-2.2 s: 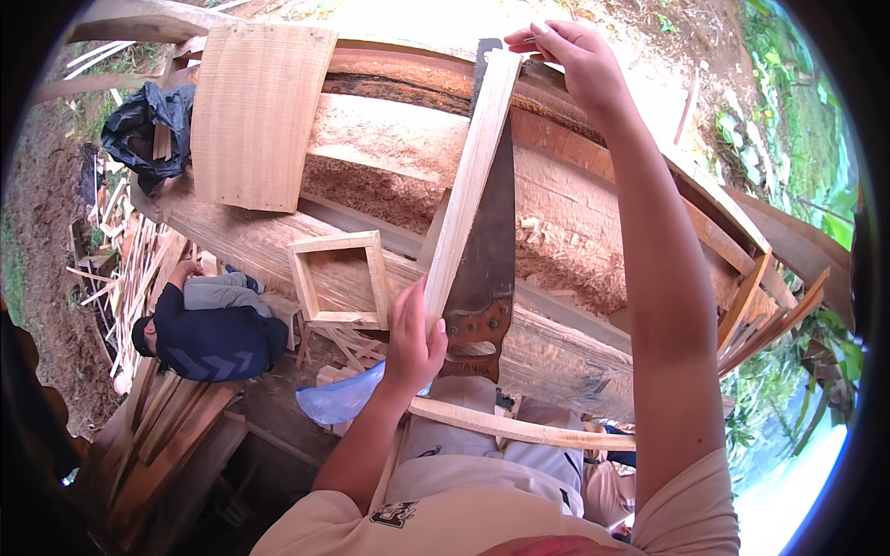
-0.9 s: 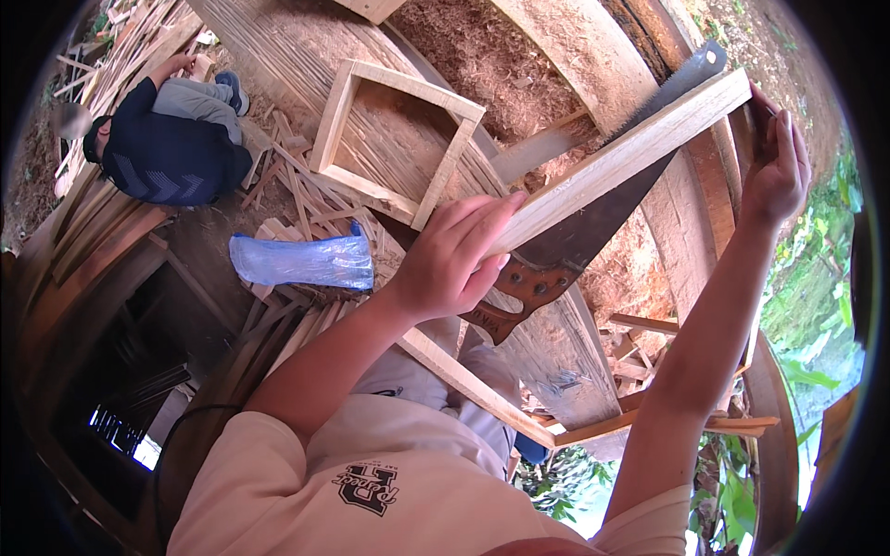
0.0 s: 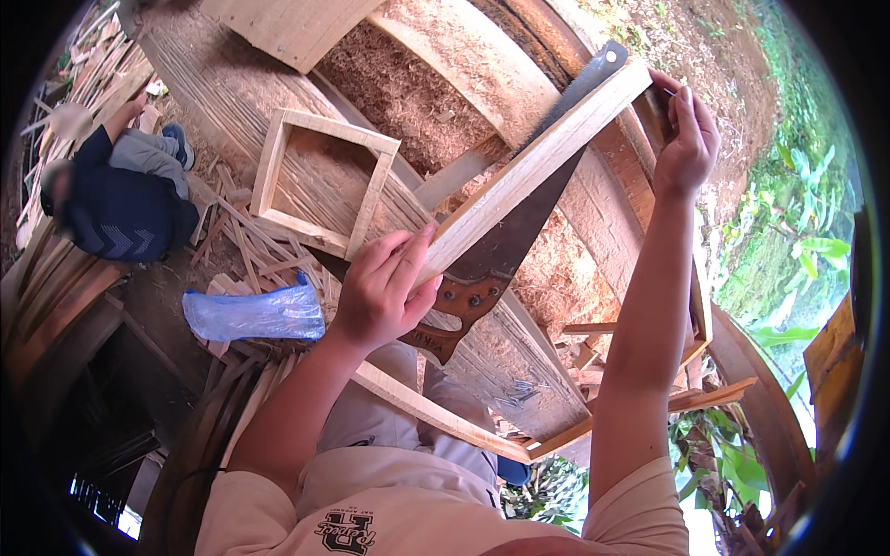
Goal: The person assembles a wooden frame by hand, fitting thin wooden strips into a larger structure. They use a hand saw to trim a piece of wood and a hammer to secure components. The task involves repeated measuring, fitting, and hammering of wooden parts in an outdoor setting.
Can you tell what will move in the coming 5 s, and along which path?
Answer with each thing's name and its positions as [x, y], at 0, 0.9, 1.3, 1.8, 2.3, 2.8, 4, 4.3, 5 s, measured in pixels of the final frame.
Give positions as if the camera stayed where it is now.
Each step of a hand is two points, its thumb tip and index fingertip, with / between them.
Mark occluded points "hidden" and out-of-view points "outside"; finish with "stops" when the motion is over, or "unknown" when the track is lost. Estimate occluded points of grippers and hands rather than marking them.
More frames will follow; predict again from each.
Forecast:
short pale wooden strip: [540, 164] [546, 158] [536, 169] [531, 168] [534, 165] [530, 166] [524, 155] [519, 156] [521, 182]
left hand: [429, 278]/[431, 228] [432, 281]/[432, 226] [435, 280]/[437, 222] [443, 270]/[435, 227] [442, 267]/[436, 225] [446, 266]/[441, 223] [426, 253]/[437, 223] [422, 251]/[433, 221] [432, 256]/[443, 224]
right hand: [685, 91]/[664, 71] [671, 94]/[655, 82] [679, 89]/[663, 76] [678, 79]/[658, 66] [673, 75]/[656, 63] [675, 73]/[657, 62] [667, 58]/[657, 53] [665, 63]/[657, 53] [700, 77]/[681, 59]

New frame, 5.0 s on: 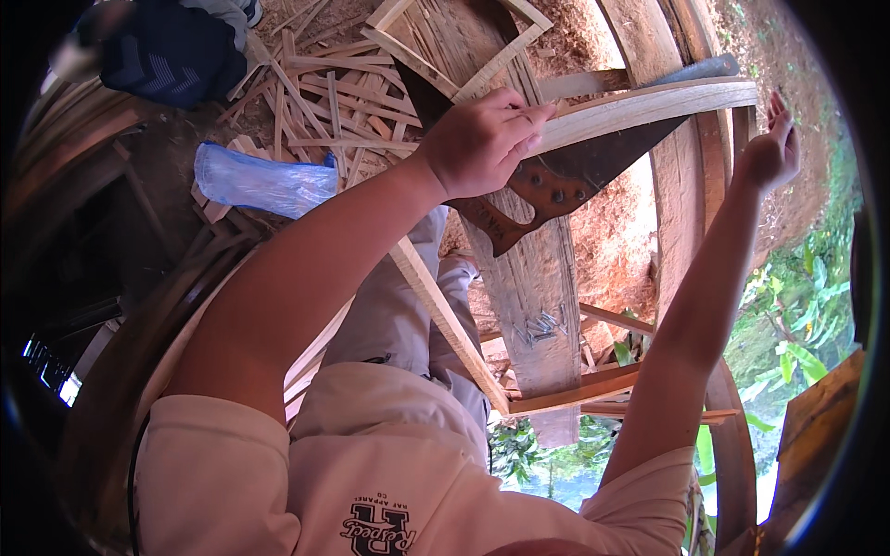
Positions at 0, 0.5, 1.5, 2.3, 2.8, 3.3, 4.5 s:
short pale wooden strip: [642, 106] [627, 110] [656, 98] stops
left hand: [532, 138]/[558, 112] [531, 137]/[557, 111] [533, 142]/[558, 110] [540, 156]/[554, 104] stops
right hand: [787, 114]/[776, 95] [672, 90]/[659, 93] [573, 95]/[589, 104] [559, 100]/[576, 107] [551, 90]/[568, 90] [560, 101]/[577, 104] [554, 99]/[575, 101]

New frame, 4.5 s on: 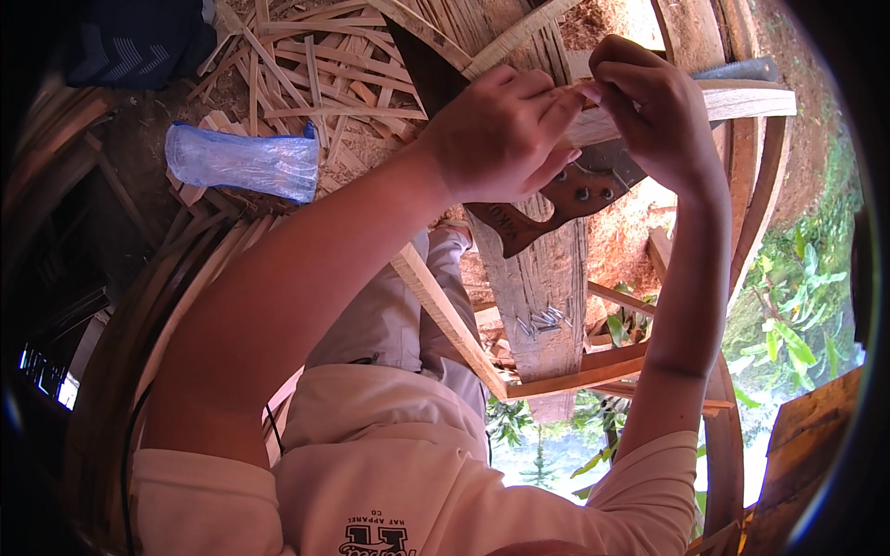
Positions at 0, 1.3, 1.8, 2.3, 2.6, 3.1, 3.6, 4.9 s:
short pale wooden strip: [712, 100] [664, 65] [682, 66] [423, 20] [375, 9] [467, 61] [496, 107] [580, 379]
left hand: [562, 147]/[580, 96] [534, 112]/[543, 69] [536, 91]/[523, 44] [441, 129]/[436, 121] [421, 130]/[402, 113] [446, 177]/[428, 154] [458, 204]/[445, 177] [566, 363]/[572, 352]
right hand: [591, 84]/[614, 88] [534, 376]/[532, 380] [518, 394]/[508, 396] [518, 375]/[508, 373] [516, 379]/[506, 377] [516, 374]/[506, 373] [503, 379]/[492, 378] [487, 380]/[476, 378]

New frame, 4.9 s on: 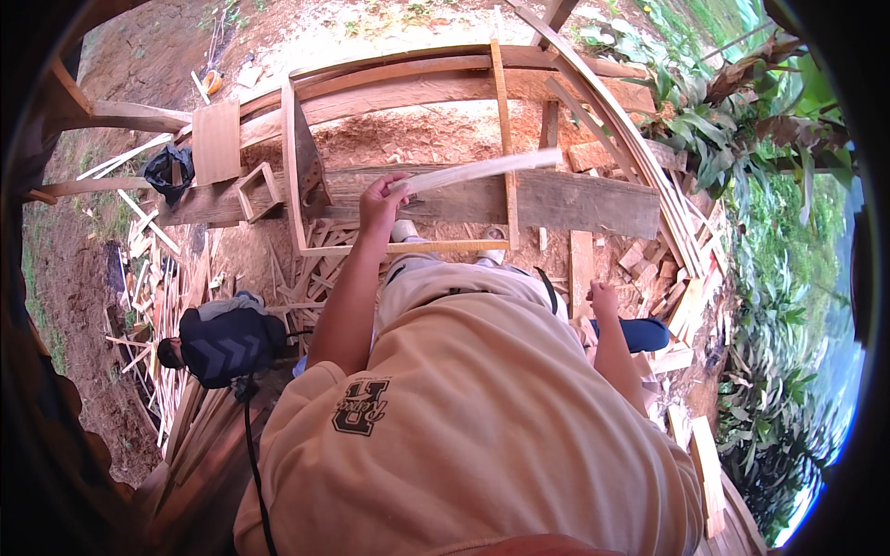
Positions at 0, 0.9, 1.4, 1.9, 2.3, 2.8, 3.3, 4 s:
short pale wooden strip: [470, 171] [509, 194] [522, 200] [531, 206] [542, 203] [524, 216] stops
left hand: [406, 185]/[407, 180] [476, 250]/[473, 239] [517, 270]/[515, 266] [521, 279]/[517, 278] [489, 206]/[487, 200] [490, 161]/[482, 156] stops
right hand: [591, 281]/[589, 292] [536, 204]/[528, 207] [532, 191]/[528, 202] [538, 207]/[533, 221] [551, 212]/[544, 224] [534, 233]/[531, 244] [528, 231]/[526, 240] [527, 228]/[528, 237]

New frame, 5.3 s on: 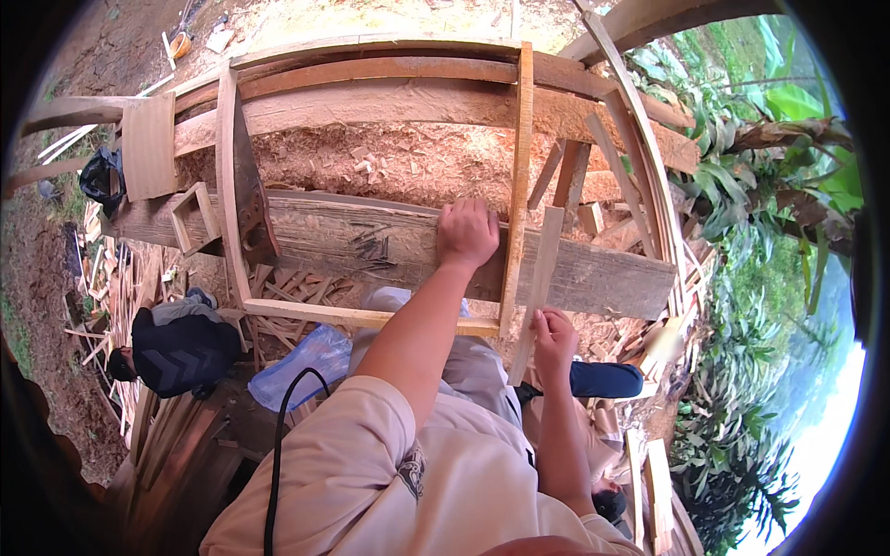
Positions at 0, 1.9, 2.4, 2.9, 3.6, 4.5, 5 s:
short pale wooden strip: [538, 295] [600, 315] [588, 321] [584, 329] [564, 303] [489, 302] [475, 293]
right hand: [539, 314]/[536, 325] [587, 344]/[582, 352] [576, 347]/[570, 353] [574, 352]/[567, 361] [570, 315]/[573, 324] [553, 330]/[557, 333] [548, 324]/[554, 319]

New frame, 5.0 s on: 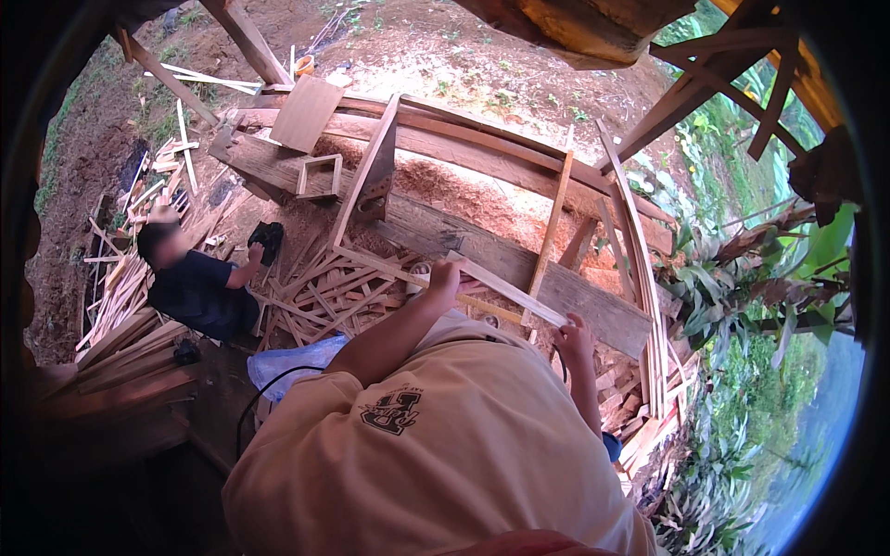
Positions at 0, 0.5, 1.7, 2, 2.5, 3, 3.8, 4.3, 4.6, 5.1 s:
short pale wooden strip: [509, 292] [503, 292] [509, 304] [509, 307] [516, 317] [517, 328] stops
left hand: [465, 259]/[469, 263] [457, 258]/[460, 260] [472, 271]/[475, 269] [476, 275]/[479, 272] [486, 288]/[490, 287] [494, 301]/[494, 303] stops
right hand: [553, 333]/[558, 334] [542, 338]/[548, 338] [545, 351]/[550, 354] [543, 352]/[549, 352] [544, 362]/[552, 360] [546, 371]/[554, 365] stops

